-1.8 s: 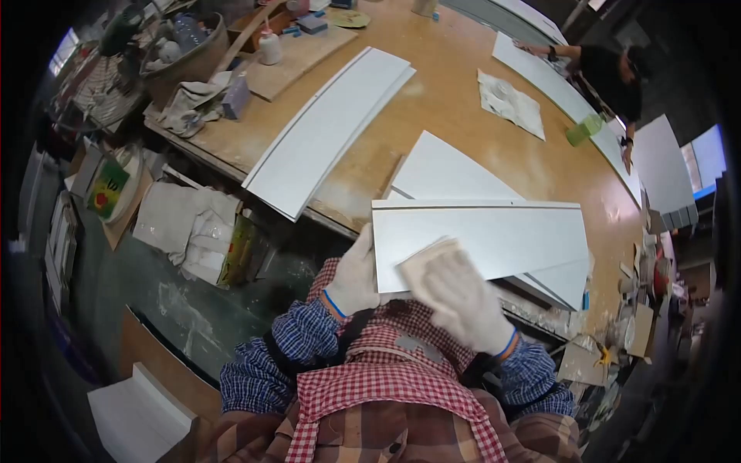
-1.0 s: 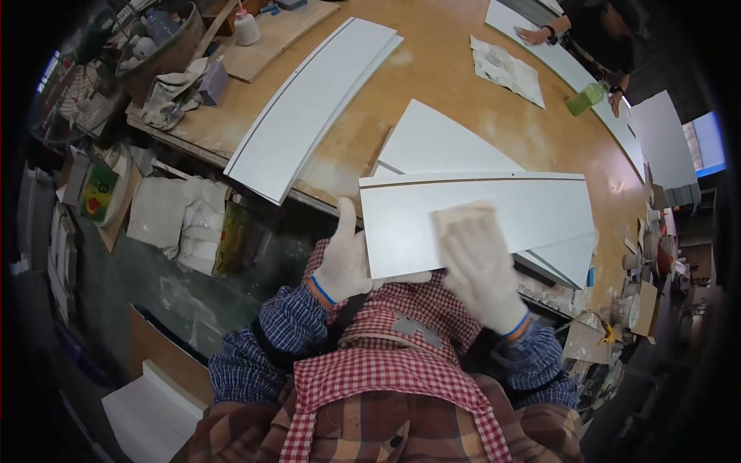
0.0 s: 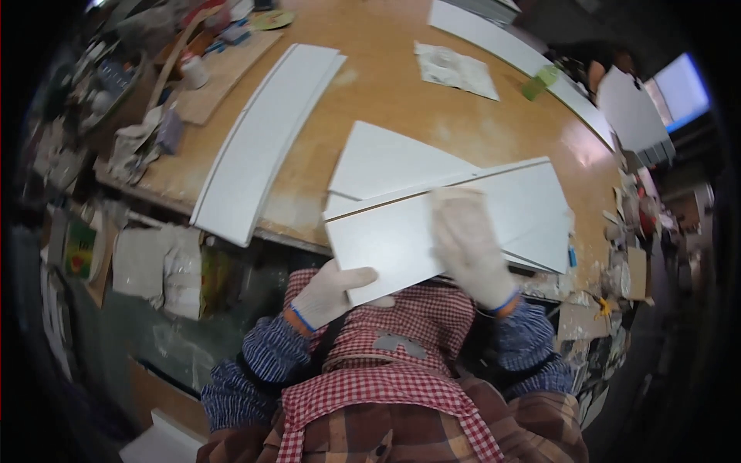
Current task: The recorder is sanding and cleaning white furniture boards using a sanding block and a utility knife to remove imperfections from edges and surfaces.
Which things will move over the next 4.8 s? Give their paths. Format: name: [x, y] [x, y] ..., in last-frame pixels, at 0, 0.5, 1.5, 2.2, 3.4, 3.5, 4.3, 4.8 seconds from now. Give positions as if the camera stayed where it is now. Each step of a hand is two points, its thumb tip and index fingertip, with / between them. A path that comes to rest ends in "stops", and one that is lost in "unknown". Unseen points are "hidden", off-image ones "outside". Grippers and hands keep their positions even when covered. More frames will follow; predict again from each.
beige sanding pad: [456, 211] [534, 186] [534, 226] [540, 231] [376, 256] [439, 230] [560, 220] [562, 219]
white grooved board: [446, 227] [424, 237] [421, 226] [422, 223] [440, 220] [436, 221] [298, 144] [261, 133]
left hand: [370, 268]/[383, 249] [316, 280]/[334, 261] [298, 250]/[310, 250] [301, 246]/[316, 247] [269, 222]/[349, 222] [268, 221]/[354, 225] [207, 246]/[228, 230] [212, 211]/[231, 203]
right hand: [437, 250]/[435, 214] [512, 195]/[520, 175] [514, 244]/[526, 225] [521, 241]/[531, 225] [382, 318]/[357, 283] [433, 279]/[426, 243] [551, 229]/[558, 214] [548, 232]/[557, 219]

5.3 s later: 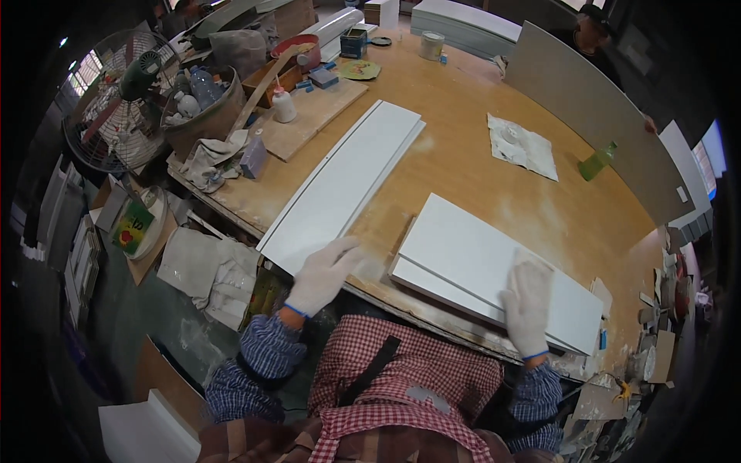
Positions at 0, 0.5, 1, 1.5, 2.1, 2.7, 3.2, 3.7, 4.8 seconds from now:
beige sanding pad: [533, 271] [554, 295] [449, 223] hidden hidden hidden [510, 270] [523, 282] [541, 300]
left hand: [355, 254]/[352, 243] [421, 241]/[416, 229] [436, 237]/[428, 215] [483, 266]/[478, 217] [506, 295]/[515, 257] [469, 245]/[460, 221] [429, 227]/[421, 220] [428, 236]/[422, 205] [425, 235]/[418, 203]
right hand: [507, 297]/[519, 271] [538, 309]/[552, 289] [435, 236]/[440, 212] [498, 279]/[498, 250] [507, 289]/[505, 257] [518, 295]/[520, 272] [498, 284]/[503, 265] [511, 281]/[518, 265] [522, 302]/[532, 287]

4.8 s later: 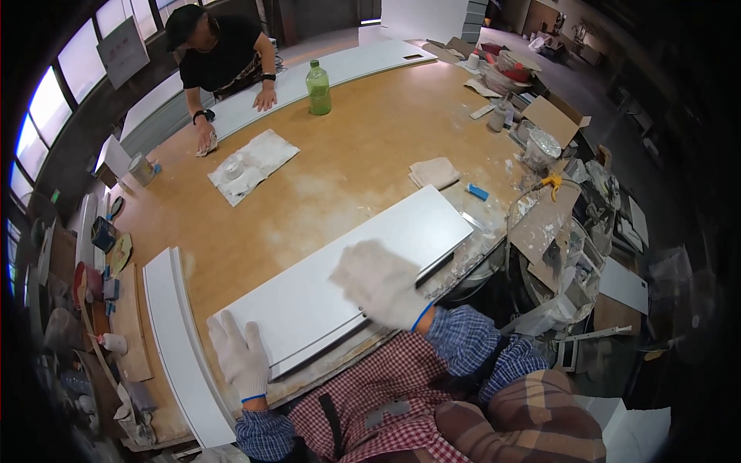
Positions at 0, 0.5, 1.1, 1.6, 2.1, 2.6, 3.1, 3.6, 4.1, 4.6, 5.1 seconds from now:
beige sanding pad: [366, 266] [376, 219] [246, 314] [246, 365] [245, 365] [370, 220] [217, 335] [314, 316] [272, 347] [253, 297] [350, 267]
left hand: [250, 329]/[223, 315] [266, 338]/[224, 321] [279, 374]/[230, 349] [285, 370]/[240, 352] [289, 369]/[248, 351] [277, 368]/[237, 350] [290, 367]/[254, 349] [296, 367]/[239, 346] [290, 373]/[250, 353] [291, 368]/[241, 348] [291, 370]/[238, 350]
right hand: [353, 289]/[345, 269] [362, 235]/[360, 212] [250, 331]/[236, 310] [259, 385]/[237, 374] [261, 394]/[236, 389] [368, 238]/[358, 213] [237, 360]/[219, 350] [333, 353]/[308, 334] [286, 379]/[263, 366] [264, 324]/[251, 307] [352, 288]/[338, 272]

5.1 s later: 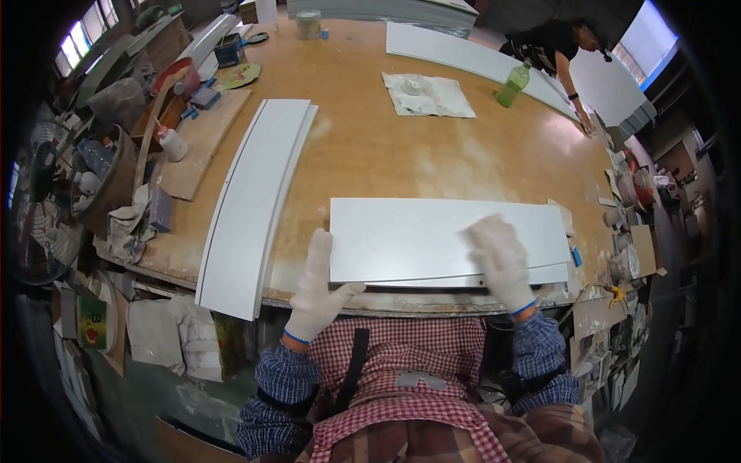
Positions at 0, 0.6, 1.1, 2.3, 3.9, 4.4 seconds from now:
beige sanding pad: [489, 237] [383, 231] [477, 237] [577, 248] [548, 235] [458, 252]
white grooved board: [454, 241] [466, 240] [467, 260] [477, 272] [439, 270] [446, 276]
left hand: [359, 286]/[323, 234] [330, 286]/[330, 262] [352, 319]/[366, 304] [378, 341]/[392, 314] [306, 299]/[334, 291] [309, 303]/[355, 288]
right hand: [477, 255]/[476, 234] [368, 256]/[363, 239] [457, 254]/[457, 234] [574, 241]/[576, 228] [525, 243]/[531, 226] [450, 279]/[444, 257]

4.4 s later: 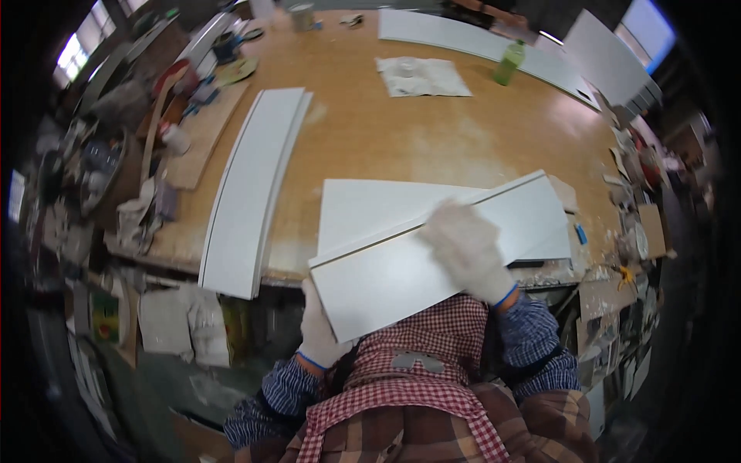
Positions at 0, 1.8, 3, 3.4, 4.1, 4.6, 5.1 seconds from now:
beige sanding pad: [452, 226] [369, 298] [423, 227] [538, 202] [492, 227] [549, 216] [407, 226]
white grooved board: [442, 252] [421, 254] [485, 243] [422, 261] [197, 178] [228, 177] [457, 100]
left hand: [303, 279]/[350, 265] [336, 275]/[373, 266] [323, 318]/[337, 298] [333, 343]/[333, 322] [230, 290]/[229, 270] [207, 282]/[232, 294] [325, 207]/[305, 187]
right hand: [445, 254]/[438, 232] [375, 335]/[347, 312] [403, 256]/[398, 231] [526, 201]/[532, 184] [491, 245]/[495, 216] [550, 221]/[558, 197] [382, 248]/[390, 216]

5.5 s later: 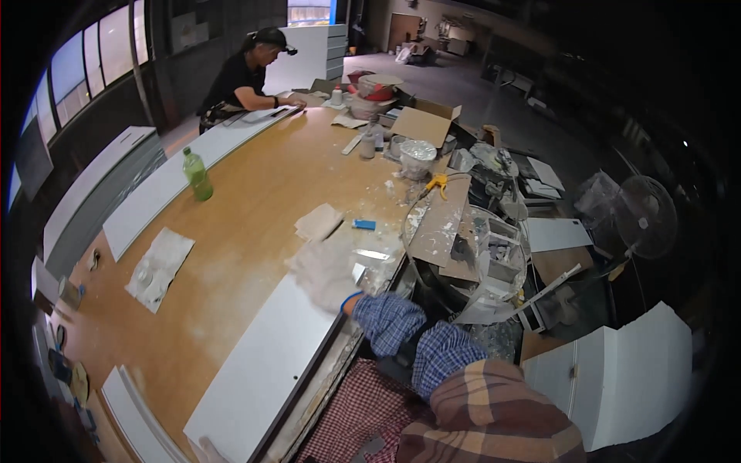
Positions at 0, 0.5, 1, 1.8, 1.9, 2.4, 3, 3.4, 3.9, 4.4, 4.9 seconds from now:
beige sanding pad: [313, 264] [312, 266] [303, 291] [320, 261] [303, 271] [226, 397] [206, 391] [236, 436] [241, 338] [253, 434] [241, 433]
left hand: [210, 439]/[197, 432] [203, 441]/[192, 435] [205, 445]/[196, 439] [210, 445]/[199, 438] [212, 445]/[200, 438] [208, 444]/[195, 435] [245, 455]/[228, 451] [243, 454]/[231, 451] [249, 453]/[242, 451] [261, 450]/[225, 448] [274, 451]/[240, 448]
right hand: [295, 285]/[298, 275] [288, 284]/[283, 272] [289, 312]/[287, 301] [298, 282]/[296, 270] [287, 295]/[282, 280] [231, 414]/[224, 406] [211, 418]/[204, 408] [236, 448]/[233, 438] [232, 360]/[218, 345] [286, 447]/[252, 445] [268, 457]/[232, 446]

